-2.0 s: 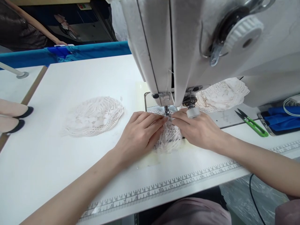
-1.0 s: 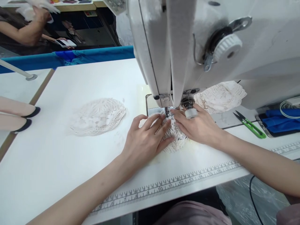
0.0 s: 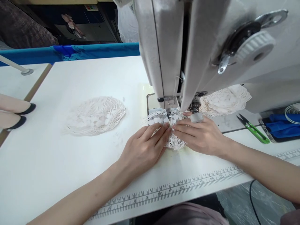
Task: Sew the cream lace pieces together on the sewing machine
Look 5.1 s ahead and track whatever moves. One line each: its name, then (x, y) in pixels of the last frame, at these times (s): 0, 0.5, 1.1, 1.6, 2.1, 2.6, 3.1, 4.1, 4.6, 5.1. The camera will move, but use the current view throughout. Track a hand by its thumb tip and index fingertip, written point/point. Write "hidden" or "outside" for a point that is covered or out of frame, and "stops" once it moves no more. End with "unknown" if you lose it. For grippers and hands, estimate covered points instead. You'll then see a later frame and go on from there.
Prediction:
cream lace piece: (172, 127) (171, 126) (171, 123) (168, 118) (164, 112) (164, 113) (161, 109) (163, 136) (171, 157) (175, 155)
left hand: (166, 140)/(172, 130) (166, 140)/(173, 130) (165, 134)/(171, 124) (166, 135)/(172, 125) (168, 135)/(173, 123) (168, 138)/(171, 127) (168, 132)/(169, 120) (172, 154)/(168, 149) (164, 126)/(158, 127) (165, 133)/(163, 136)
right hand: (181, 131)/(176, 133) (181, 132)/(176, 133) (181, 126)/(173, 127) (180, 128)/(173, 127) (182, 125)/(173, 124) (182, 125)/(174, 125) (184, 121)/(178, 124) (177, 145)/(173, 151) (177, 134)/(173, 128) (178, 132)/(172, 127)

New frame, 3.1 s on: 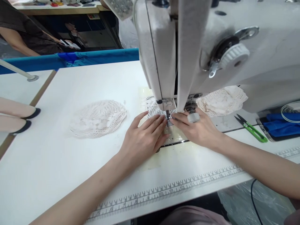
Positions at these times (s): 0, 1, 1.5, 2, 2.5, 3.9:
cream lace piece: (160, 111) (162, 137) (171, 157) (175, 155) (176, 155) (177, 157)
left hand: (167, 133)/(168, 121) (171, 154)/(168, 149) (164, 127)/(157, 128) (165, 133)/(163, 136) (161, 137)/(165, 140) (162, 139)/(165, 142)
right hand: (183, 122)/(177, 125) (176, 144)/(173, 151) (176, 134)/(172, 129) (177, 133)/(171, 127) (177, 136)/(173, 132) (178, 136)/(173, 134)

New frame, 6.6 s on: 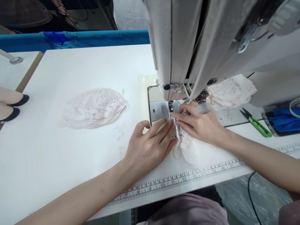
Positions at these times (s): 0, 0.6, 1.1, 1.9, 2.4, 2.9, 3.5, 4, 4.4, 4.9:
cream lace piece: (191, 146) (190, 145) (186, 137) (183, 128) (183, 124) (183, 119) (181, 112) stops
left hand: (174, 137)/(177, 128) (173, 135)/(176, 128) (172, 131)/(176, 122) (172, 128)/(177, 116) (173, 128)/(176, 116) (172, 128)/(176, 118) (172, 111)/(174, 117) (171, 132)/(179, 124) (174, 136)/(177, 123) (174, 132)/(176, 120)
right hand: (178, 121)/(173, 115) (179, 120)/(166, 109) (186, 119)/(179, 114) (185, 116)/(185, 118) (186, 114)/(183, 113) (180, 129)/(180, 120) (186, 115)/(180, 113) (188, 121)/(180, 124) (187, 121)/(180, 126) (188, 116)/(180, 120)

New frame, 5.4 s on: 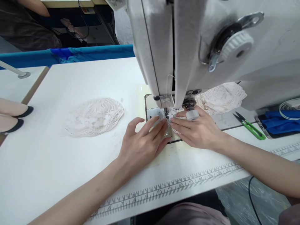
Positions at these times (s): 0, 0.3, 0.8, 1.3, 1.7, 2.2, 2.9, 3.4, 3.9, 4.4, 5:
cream lace piece: (176, 119) (176, 119) (175, 117) (175, 117) (175, 117) (178, 129) (173, 127) (156, 119) (153, 121) (150, 121) (149, 118)
left hand: (168, 134)/(170, 126) (168, 133)/(170, 126) (166, 130)/(170, 123) (166, 129)/(169, 121) (166, 130)/(172, 122) (165, 134)/(166, 122) (166, 137)/(164, 130) (167, 135)/(169, 122) (169, 138)/(170, 124) (170, 140)/(171, 126) (166, 136)/(170, 126)
right hand: (176, 129)/(171, 124) (175, 130)/(172, 124) (175, 127)/(172, 121) (174, 125)/(173, 120) (176, 121)/(172, 116) (190, 114)/(179, 117) (188, 111)/(181, 116) (184, 126)/(173, 128) (185, 124)/(173, 125) (183, 125)/(172, 125) (176, 127)/(172, 129)

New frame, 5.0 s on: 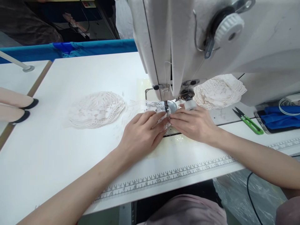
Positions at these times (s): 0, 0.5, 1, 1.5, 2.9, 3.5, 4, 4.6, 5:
cream lace piece: (149, 111) (147, 111) (147, 108) (147, 106) (145, 100) (145, 121) (73, 173) (95, 108) (90, 110)
left hand: (165, 129)/(170, 120) (165, 132)/(171, 123) (166, 129)/(170, 119) (165, 129)/(171, 119) (165, 125)/(166, 113) (143, 128)/(148, 133) (71, 146)/(71, 155) (83, 96)/(88, 94) (96, 104)/(101, 102)
right hand: (175, 120)/(171, 122) (173, 127)/(171, 124) (173, 125)/(170, 121) (179, 118)/(171, 116) (181, 114)/(172, 115) (166, 139)/(153, 118) (96, 145)/(107, 148) (115, 94)/(117, 96) (154, 125)/(152, 130)

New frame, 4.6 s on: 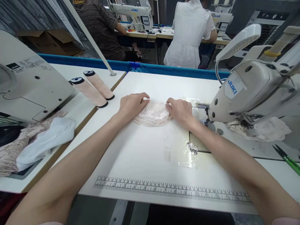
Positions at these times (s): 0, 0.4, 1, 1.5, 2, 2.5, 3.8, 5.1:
cream lace piece: (155, 111) (163, 112) stops
cream lace piece: (265, 129) (265, 129) (255, 121) (241, 149) (221, 170) (210, 162) (214, 160) (213, 152)
left hand: (149, 100)/(149, 100) (167, 110)/(165, 108) (214, 142)/(219, 143) (220, 152)/(233, 140) (224, 149)/(206, 156) (217, 149)/(206, 146) (209, 145)/(215, 142) (211, 149)/(215, 141)
right hand: (169, 104)/(168, 106) (203, 137)/(198, 141) (266, 125)/(259, 128) (256, 150)/(248, 152) (247, 178)/(248, 184) (218, 149)/(218, 151) (224, 151)/(221, 156) (225, 133)/(223, 133)

